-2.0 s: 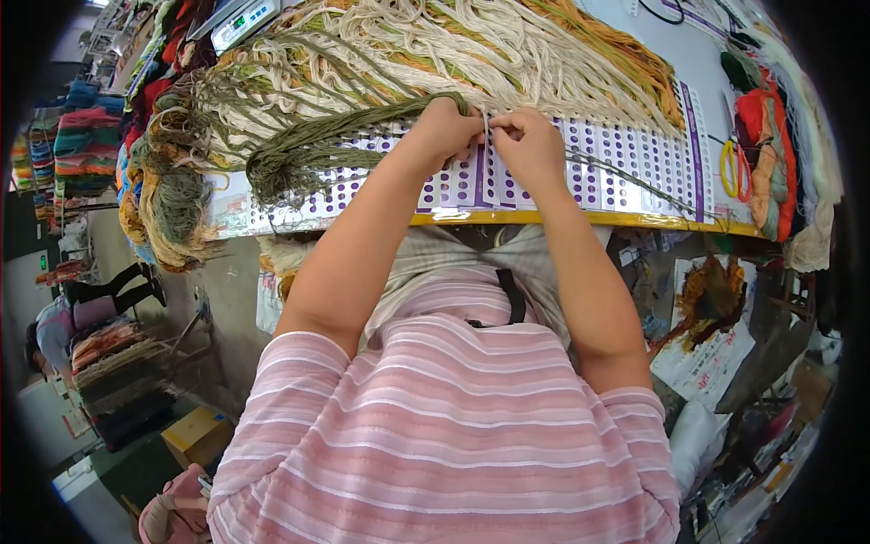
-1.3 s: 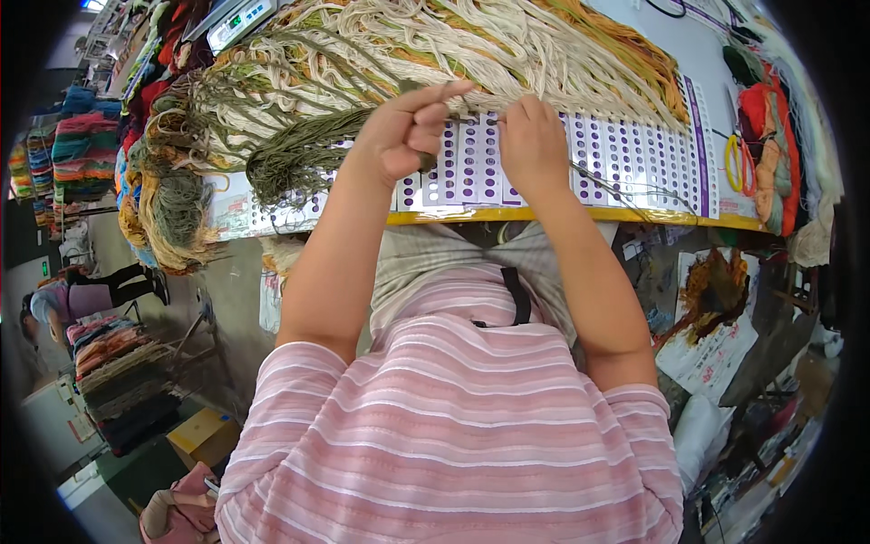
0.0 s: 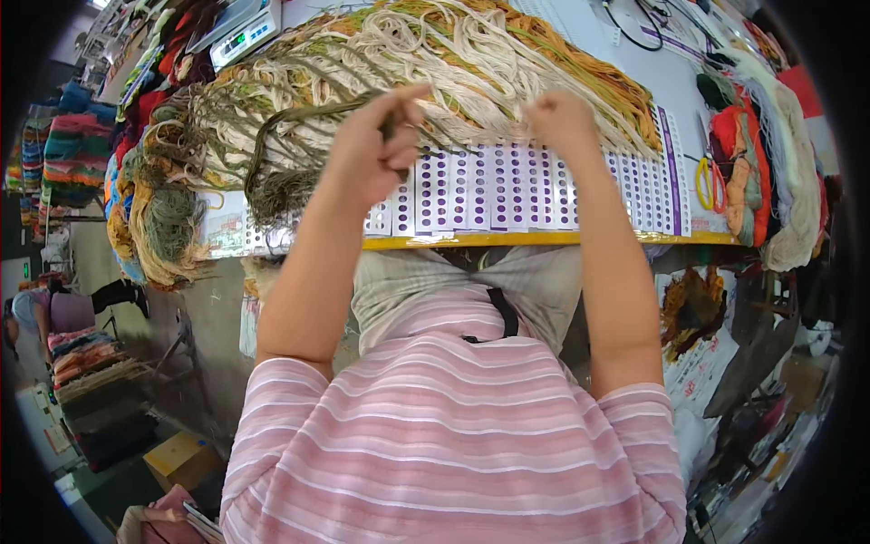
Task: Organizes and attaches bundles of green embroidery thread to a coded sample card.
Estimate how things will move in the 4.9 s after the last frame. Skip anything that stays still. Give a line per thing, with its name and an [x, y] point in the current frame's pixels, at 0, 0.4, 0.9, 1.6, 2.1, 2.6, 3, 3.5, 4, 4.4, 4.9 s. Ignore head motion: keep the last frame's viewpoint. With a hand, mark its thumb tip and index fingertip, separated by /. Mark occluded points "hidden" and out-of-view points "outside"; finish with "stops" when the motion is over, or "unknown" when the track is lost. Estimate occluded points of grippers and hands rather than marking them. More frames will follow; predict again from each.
green embroidery thread bundle: [319, 116] [336, 158] [334, 168] [288, 166] [375, 136] [385, 143] [367, 146] [387, 144] [309, 130] [459, 164] [451, 177]
green thread strand: hidden hidden [429, 167] [767, 277] [601, 186] [587, 177] [570, 179] [572, 182] [405, 106] hidden hidden
left hand: [403, 96]/[426, 90] [415, 132]/[458, 111] [402, 146]/[464, 135] [153, 152]/[149, 165] [484, 151]/[484, 149] [492, 155]/[490, 162] [445, 123]/[445, 129] [498, 158]/[500, 162] [269, 22]/[263, 22] [473, 114]/[514, 121] [464, 133]/[513, 141]
right hand: [527, 109]/[534, 113] [436, 158]/[434, 159] [447, 174]/[438, 179] [792, 261]/[794, 276] [521, 147]/[523, 148] [508, 160]/[506, 154] [511, 164]/[510, 151] [514, 153]/[518, 146] [510, 158]/[508, 143] [478, 162]/[476, 153] [473, 177]/[469, 176]

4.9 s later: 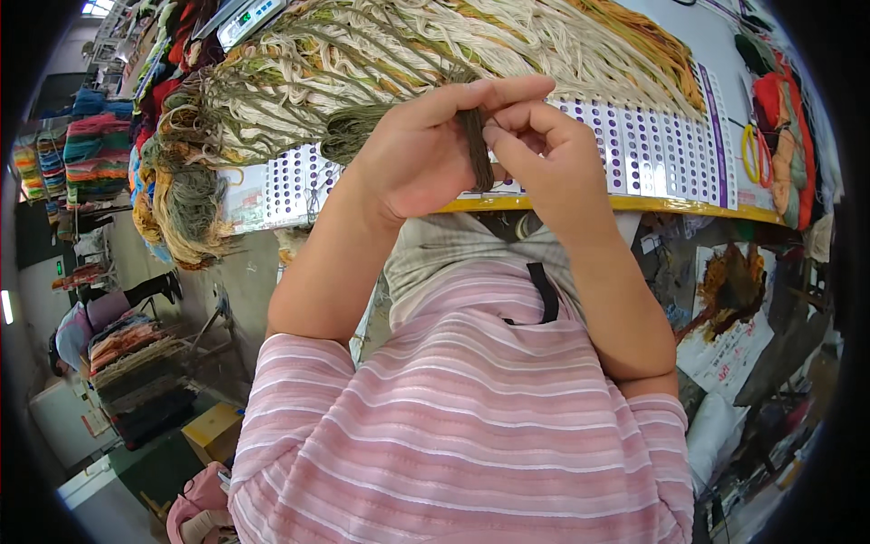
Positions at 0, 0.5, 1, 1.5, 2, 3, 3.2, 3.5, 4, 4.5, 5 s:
green embroidery thread bundle: [470, 133] [444, 131] [435, 110] [443, 105] [444, 99] [326, 121] [321, 116] [409, 75] [411, 89] [409, 91] [404, 77]
green thread strand: hidden [485, 132] [494, 142] [492, 143] [492, 134] [808, 307] [799, 254] [672, 181] [653, 171] [645, 172] [621, 161]
left hand: [480, 82]/[541, 92] [447, 84]/[512, 96] [478, 137]/[509, 94] [470, 135]/[516, 90] [474, 133]/[511, 90] [177, 119]/[176, 130] [202, 69]/[216, 59] [531, 110]/[530, 108] [539, 107]/[538, 109] [534, 100]/[530, 106] [532, 97]/[548, 96]
right hand: [496, 133]/[492, 132] [501, 146]/[492, 146] [502, 145]/[493, 146] [502, 156]/[492, 159] [495, 150]/[495, 151] unknown

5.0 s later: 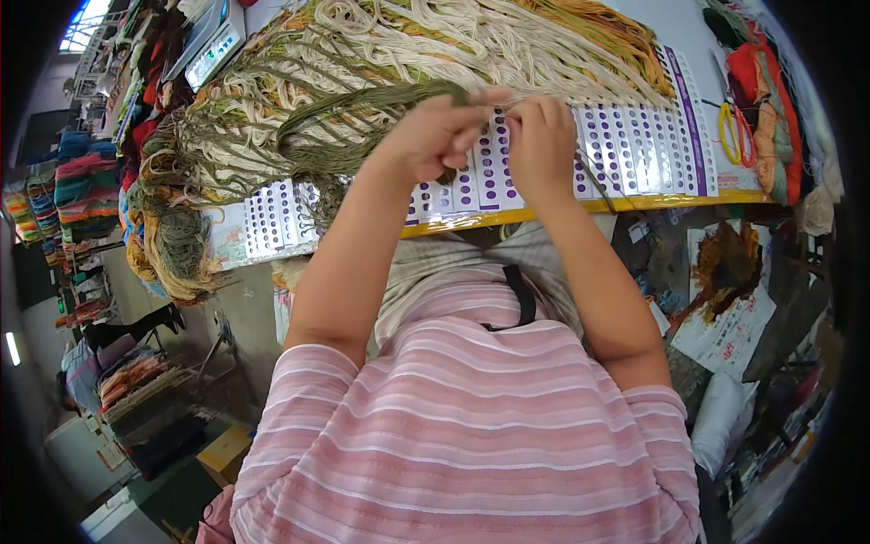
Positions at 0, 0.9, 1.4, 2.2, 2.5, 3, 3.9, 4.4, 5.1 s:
green embroidery thread bundle: [353, 109] [351, 105] [416, 144] [420, 129] [423, 122] [298, 143] [370, 91] [363, 90] [344, 102]
green thread strand: hidden hidden [449, 137] [476, 133] [461, 152] [638, 126] [623, 142] [612, 133] [612, 131]
left hand: [483, 110]/[502, 106] [417, 72]/[458, 69] [422, 105]/[493, 108] [441, 141]/[484, 138] [438, 135]/[477, 131] [161, 155]/[159, 160] [513, 114]/[509, 120] [473, 90]/[473, 94] [441, 84]/[440, 86]
right hand: [515, 121]/[519, 117] [478, 127]/[483, 109] [461, 148]/[451, 148] [486, 149]/[474, 145] [478, 149]/[468, 145] [815, 260]/[815, 239] [532, 119]/[530, 115] [528, 128]/[530, 114] [539, 113]/[541, 105]

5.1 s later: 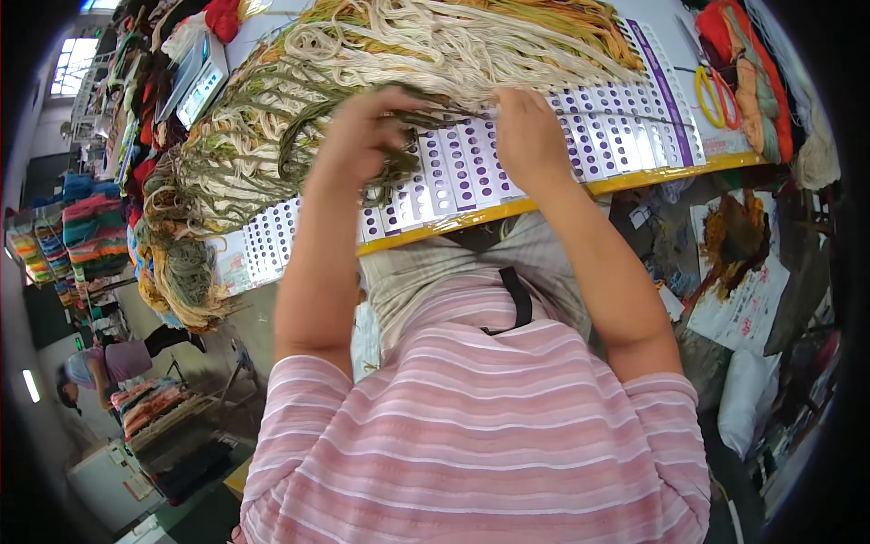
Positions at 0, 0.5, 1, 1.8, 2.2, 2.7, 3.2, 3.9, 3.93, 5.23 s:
green embroidery thread bundle: [315, 129] [356, 149] [409, 153] [403, 162] [381, 143] [339, 154] [345, 143] [359, 129] [357, 130] [333, 139]
green thread strand: hidden hidden [433, 138] [439, 154] [453, 144] [604, 100] [751, 151] [607, 95] [605, 94] [475, 105]
left hand: [403, 98]/[403, 100] [351, 61]/[367, 59] [411, 106]/[473, 102] [398, 119]/[461, 118] [382, 106]/[444, 104] [207, 154]/[210, 169] [249, 96]/[258, 101] [497, 113]/[492, 118] [496, 112]/[491, 117] [438, 93]/[444, 99]
right hand: [503, 110]/[504, 102] [487, 114]/[485, 99] [451, 140]/[444, 144] [445, 175]/[442, 170] [460, 163]/[446, 163] [773, 155]/[764, 138] [778, 152]/[771, 118] [514, 115]/[510, 110] [516, 117]/[511, 110] [525, 110]/[517, 96]

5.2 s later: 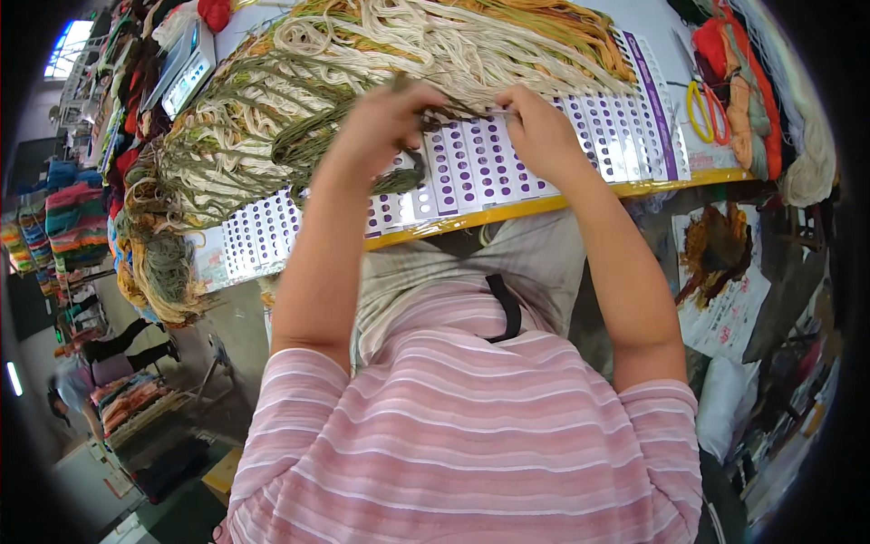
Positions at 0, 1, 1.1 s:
green embroidery thread bundle: [319, 136] [425, 137] [424, 138]
left hand: [428, 95]/[434, 101] [429, 81]/[488, 75] [427, 80]/[485, 73]
right hand: [514, 116]/[507, 102] [462, 116]/[453, 120] [458, 115]/[449, 119]

